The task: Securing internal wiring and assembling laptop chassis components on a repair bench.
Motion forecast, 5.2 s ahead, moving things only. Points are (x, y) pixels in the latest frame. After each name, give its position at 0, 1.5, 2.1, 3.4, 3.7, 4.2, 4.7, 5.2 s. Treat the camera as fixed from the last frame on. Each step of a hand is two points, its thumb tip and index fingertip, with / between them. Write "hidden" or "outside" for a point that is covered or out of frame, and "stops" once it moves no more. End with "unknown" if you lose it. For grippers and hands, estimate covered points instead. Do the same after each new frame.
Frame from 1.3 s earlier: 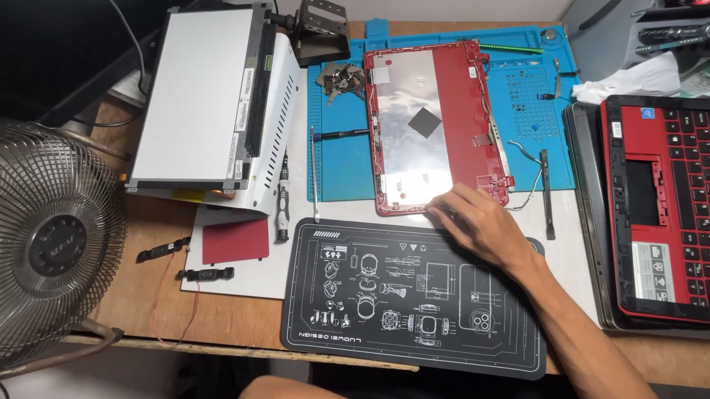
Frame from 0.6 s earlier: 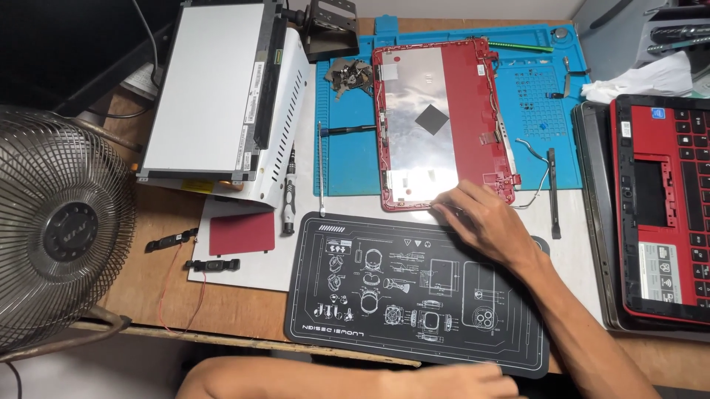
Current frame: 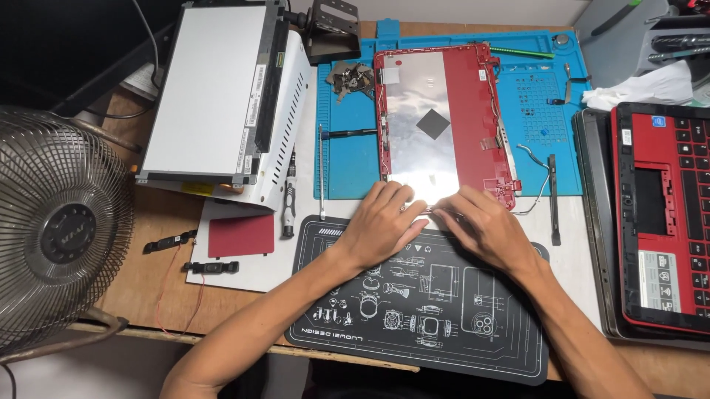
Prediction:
left hand: (423, 220)/(418, 208) (420, 213)/(412, 213) (421, 212)/(413, 212) (419, 214)/(423, 207) (417, 214)/(424, 207) (408, 208)/(407, 213) stops

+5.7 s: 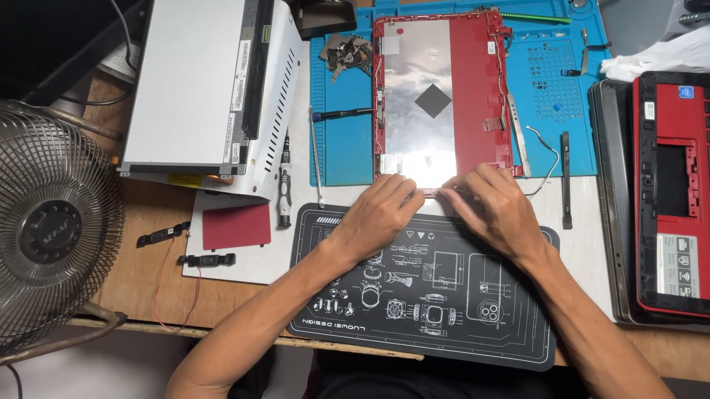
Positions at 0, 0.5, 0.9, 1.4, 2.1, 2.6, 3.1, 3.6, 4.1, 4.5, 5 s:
left hand: (410, 196)/(414, 200) (414, 198)/(416, 200) (413, 200)/(417, 199) (412, 197)/(415, 200) (411, 196)/(418, 199) (413, 197)/(430, 191) (417, 195)/(428, 193) (411, 194)/(414, 195) (413, 193)/(429, 186) stops

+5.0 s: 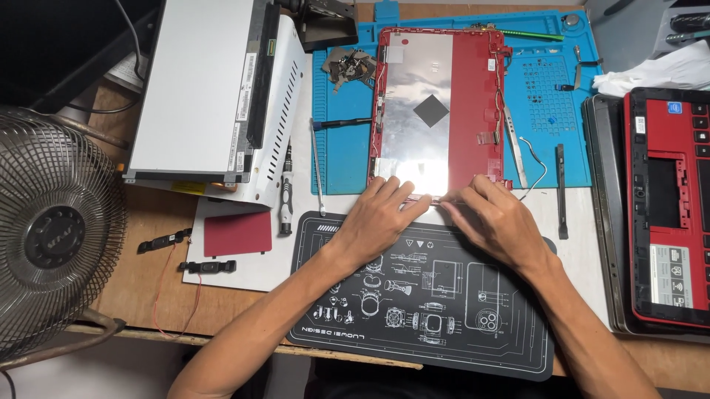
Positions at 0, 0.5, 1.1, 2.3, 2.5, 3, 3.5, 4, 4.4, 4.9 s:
left hand: (414, 203)/(424, 199) (415, 203)/(424, 199) (415, 202)/(423, 202) (408, 202)/(432, 196) (410, 203)/(434, 197) (414, 204)/(436, 198) (417, 203)/(444, 198) (410, 193)/(443, 192) (409, 196)/(439, 191) (417, 207)/(443, 197)
right hand: (449, 206)/(455, 203) (448, 207)/(447, 204) (452, 206)/(456, 209) (454, 199)/(457, 198) (456, 199)/(458, 196) (462, 203)/(463, 200) (463, 209)/(473, 212) (463, 207)/(463, 207) stops

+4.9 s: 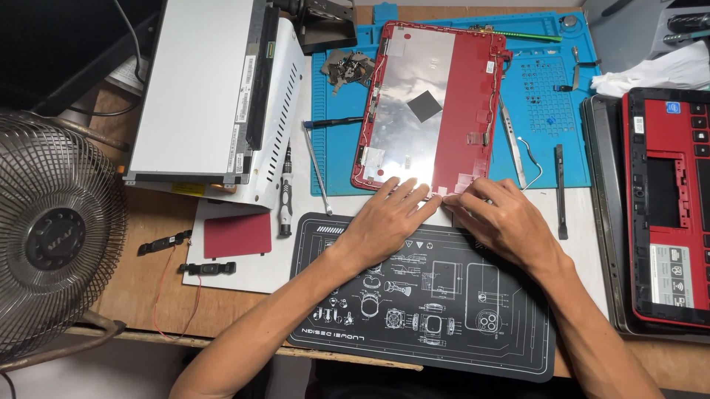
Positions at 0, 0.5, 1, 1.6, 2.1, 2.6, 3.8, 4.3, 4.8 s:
right hand: (457, 206)/(459, 209) (455, 206)/(460, 208) (454, 208)/(459, 208) (456, 208)/(458, 206) (457, 207)/(457, 205) (471, 201)/(474, 199) (475, 208)/(477, 199) (489, 205)/(479, 194) (482, 208)/(483, 202)

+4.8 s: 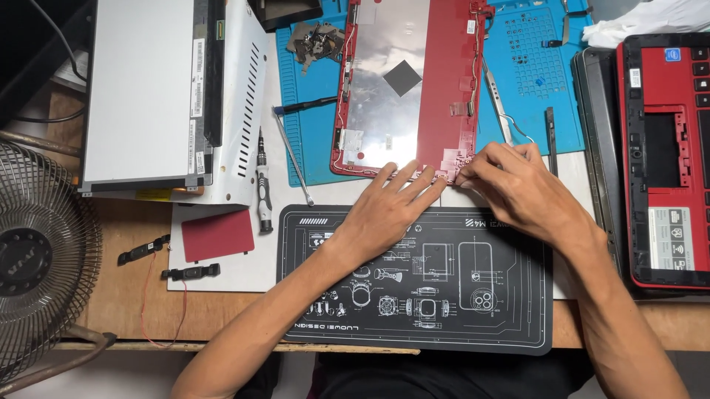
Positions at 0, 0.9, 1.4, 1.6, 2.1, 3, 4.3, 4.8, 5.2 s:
thin white and black antenna cable: (509, 155) (503, 158) (497, 175) (501, 173) (505, 180) (521, 170) stops
left hand: (410, 198)/(441, 180) (407, 197)/(441, 180) (410, 197)/(442, 180) (406, 197)/(443, 180) (419, 197)/(445, 183) (433, 186)/(452, 183) (436, 187)/(458, 177) (438, 189)/(460, 176) (439, 186)/(463, 174)
right hand: (468, 185)/(469, 178) (466, 188)/(458, 174) (463, 178)/(464, 174) (468, 177)/(472, 174) (464, 177)/(466, 172) (466, 178)/(470, 171) (472, 176)/(463, 163) (476, 173)/(475, 160) (477, 174)/(483, 166)

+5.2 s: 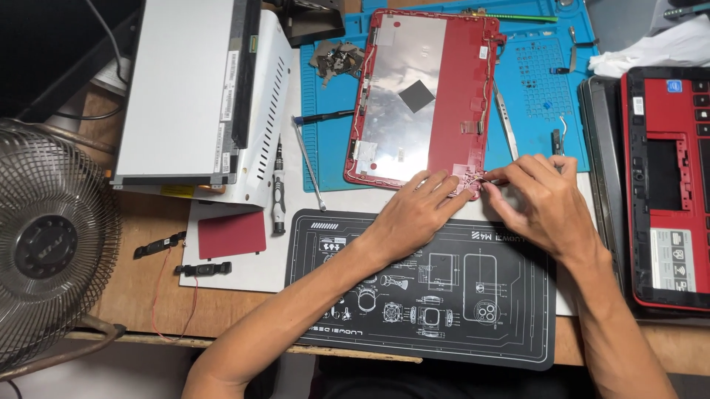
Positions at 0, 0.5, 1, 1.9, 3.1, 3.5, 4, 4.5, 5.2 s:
right hand: (486, 188)/(491, 181) (485, 191)/(490, 185) (479, 183)/(476, 182) (477, 183)/(470, 180) (477, 179)/(477, 176) stops

